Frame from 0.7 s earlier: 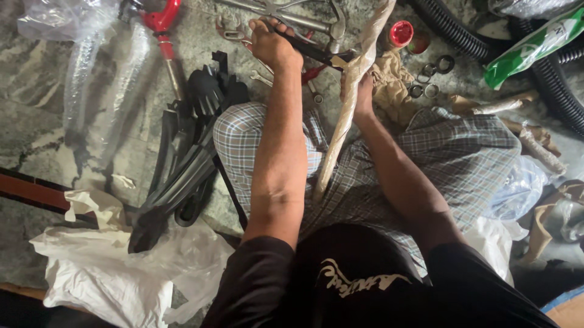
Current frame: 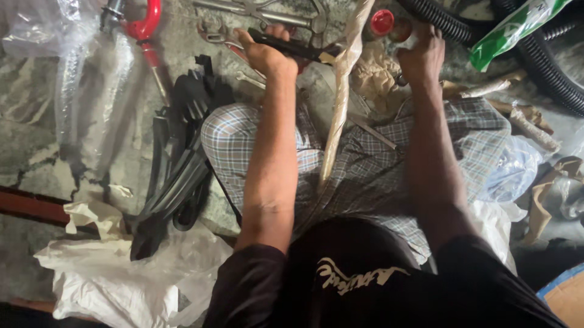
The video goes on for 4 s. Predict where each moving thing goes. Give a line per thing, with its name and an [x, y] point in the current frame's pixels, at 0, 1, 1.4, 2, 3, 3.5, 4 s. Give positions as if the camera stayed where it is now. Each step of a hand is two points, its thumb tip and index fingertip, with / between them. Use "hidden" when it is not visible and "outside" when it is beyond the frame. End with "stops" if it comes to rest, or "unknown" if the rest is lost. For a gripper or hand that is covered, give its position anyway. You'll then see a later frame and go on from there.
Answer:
paper-wrapped handlebar with black stem: [345, 60] [371, 51] [371, 48] [351, 32] hidden hidden outside
green jar lid: [401, 31] [417, 41] [409, 30] [384, 16] [389, 18] stops
crumpled beige rag: [377, 73] [377, 73] [377, 73] [377, 73] [377, 73] [389, 69] [384, 74]
left hand: [242, 35]/[263, 34] [378, 46]/[356, 30] [383, 47]/[358, 30] [365, 39]/[354, 17] unknown
right hand: [404, 50]/[411, 33] [413, 45]/[422, 30] [409, 30]/[414, 18] [374, 24]/[386, 7] [372, 29]/outside [395, 82]/[401, 61] [393, 62]/[389, 65]

